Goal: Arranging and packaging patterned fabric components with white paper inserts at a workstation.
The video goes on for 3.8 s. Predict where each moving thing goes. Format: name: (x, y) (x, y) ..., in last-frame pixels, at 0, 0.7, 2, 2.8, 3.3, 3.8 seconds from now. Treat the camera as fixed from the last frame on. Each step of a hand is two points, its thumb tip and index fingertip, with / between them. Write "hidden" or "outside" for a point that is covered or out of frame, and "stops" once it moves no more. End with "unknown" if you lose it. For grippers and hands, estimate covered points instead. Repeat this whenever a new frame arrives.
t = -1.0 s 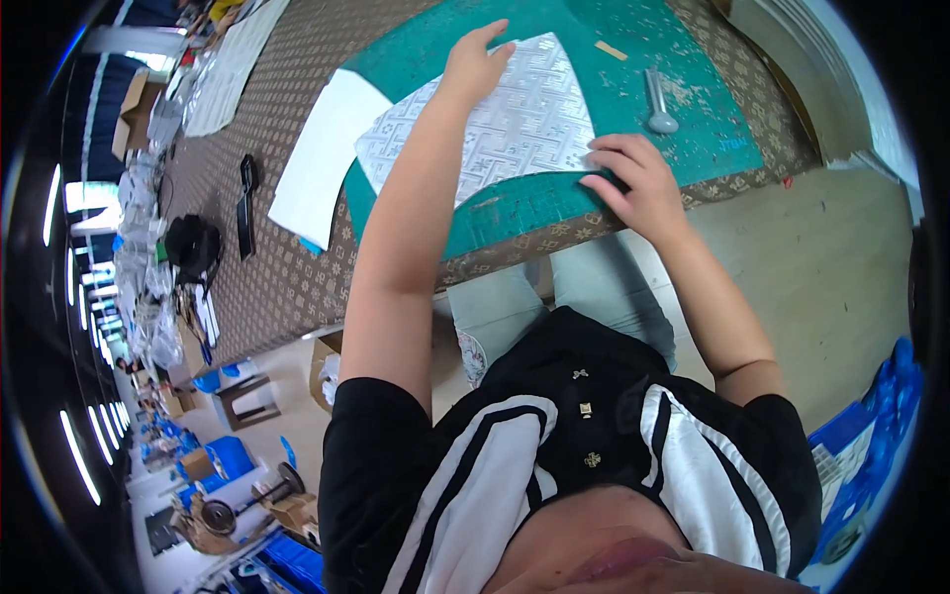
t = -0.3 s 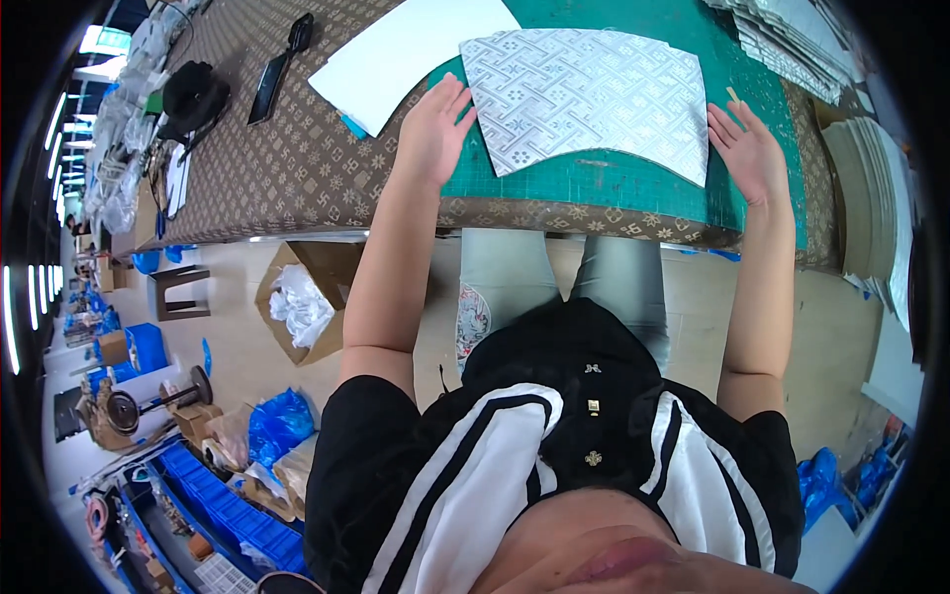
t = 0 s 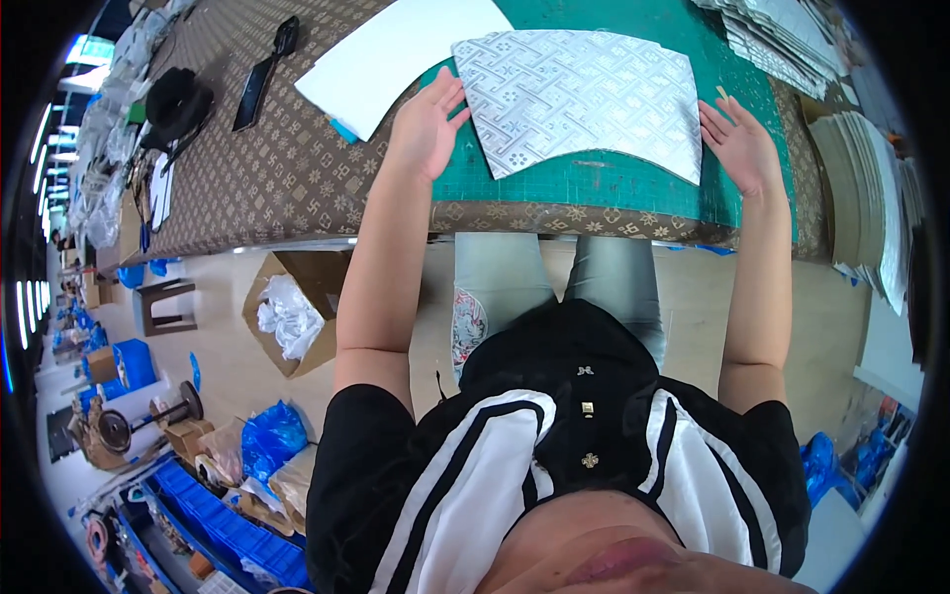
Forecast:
silver patterned fan-shaped fabric piece: (579, 95) (579, 95) (579, 95) (589, 84) (586, 83) (557, 51)
left hand: (445, 69)/(450, 77) (425, 66)/(434, 81) (441, 49)/(447, 46) (501, 37)/(500, 30) (494, 28)/(497, 25) (492, 25)/(492, 8)
right hand: (728, 96)/(711, 97) (715, 92)/(703, 92) (698, 98)/(710, 83) (528, 172)/(516, 161) (530, 170)/(517, 160) (518, 124)/(497, 127)

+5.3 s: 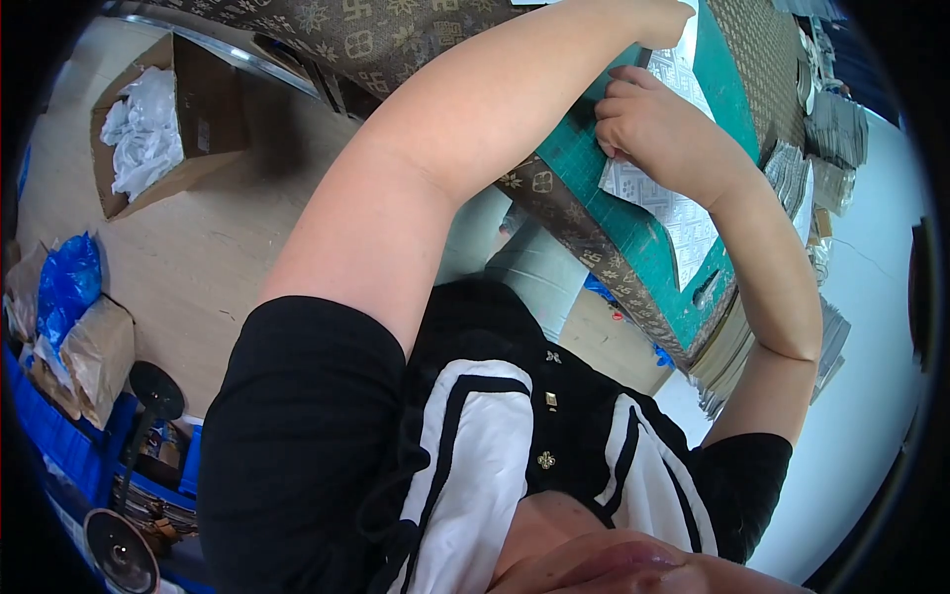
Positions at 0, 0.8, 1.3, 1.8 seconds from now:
silver patterned fan-shaped fabric piece: (683, 95) (684, 91) (679, 147) (682, 158)
left hand: (664, 23)/(683, 14) (669, 31)/(682, 13) (665, 45)/(678, 31) (656, 51)/(659, 39)
right hand: (617, 144)/(628, 151) (620, 141)/(626, 150) (613, 207)/(620, 185) (597, 192)/(613, 177)

